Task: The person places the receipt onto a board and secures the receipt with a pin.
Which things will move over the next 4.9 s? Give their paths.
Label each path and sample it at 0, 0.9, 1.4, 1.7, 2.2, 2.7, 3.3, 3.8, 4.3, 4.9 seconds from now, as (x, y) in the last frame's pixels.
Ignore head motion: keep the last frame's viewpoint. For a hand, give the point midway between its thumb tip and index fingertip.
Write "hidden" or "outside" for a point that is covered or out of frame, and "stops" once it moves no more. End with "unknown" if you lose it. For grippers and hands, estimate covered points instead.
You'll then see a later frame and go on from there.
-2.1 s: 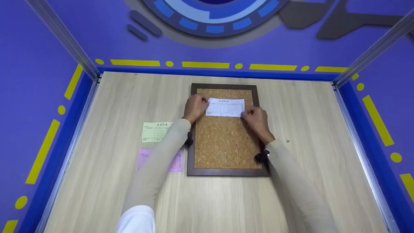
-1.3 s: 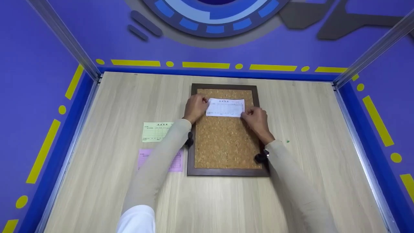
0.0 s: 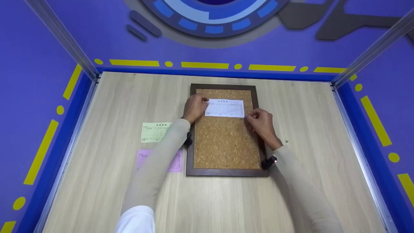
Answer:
right hand: (250, 119) (259, 120) (259, 121) (260, 123) (262, 126) (266, 126) (270, 129) (272, 133) (275, 139) (282, 146)

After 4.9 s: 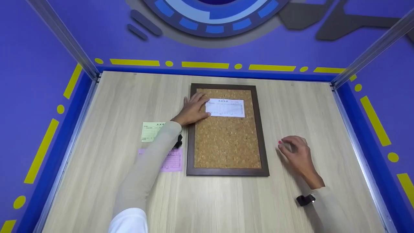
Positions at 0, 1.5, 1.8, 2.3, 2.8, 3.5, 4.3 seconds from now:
red push pin: hidden (287, 153) (287, 153) (286, 152) (285, 150) (281, 141) (280, 136)
right hand: (282, 145) (289, 155) (289, 156) (288, 156) (287, 154) (282, 146) (282, 140)

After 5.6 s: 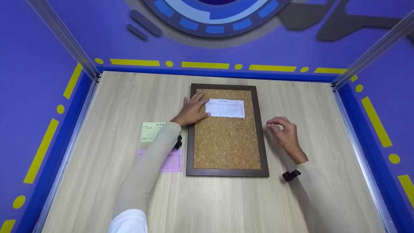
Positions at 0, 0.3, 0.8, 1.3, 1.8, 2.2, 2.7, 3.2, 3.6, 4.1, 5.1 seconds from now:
red push pin: (267, 124) (264, 122) (260, 119) (255, 116) (250, 113) (247, 110) (244, 107) (240, 104) (236, 101) (230, 101) (225, 100)
right hand: (269, 126) (267, 124) (262, 121) (258, 119) (253, 115) (250, 114) (246, 110) (242, 107) (238, 104) (233, 103) (228, 102)

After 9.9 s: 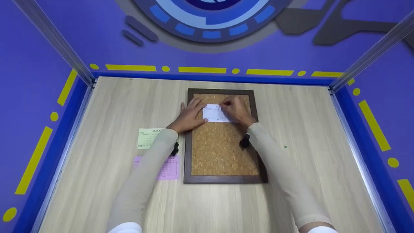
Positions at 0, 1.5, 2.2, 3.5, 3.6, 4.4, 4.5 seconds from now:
right hand: (223, 108) (223, 108) (225, 110) (229, 112) (229, 112) (239, 112) (242, 112)

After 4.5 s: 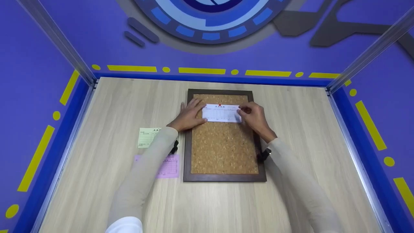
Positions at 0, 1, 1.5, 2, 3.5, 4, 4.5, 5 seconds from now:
left hand: (209, 114) (209, 114) (209, 114) (206, 114) (186, 123) (175, 126) (162, 128) (152, 131)
right hand: (241, 112) (254, 124) (256, 127) stops

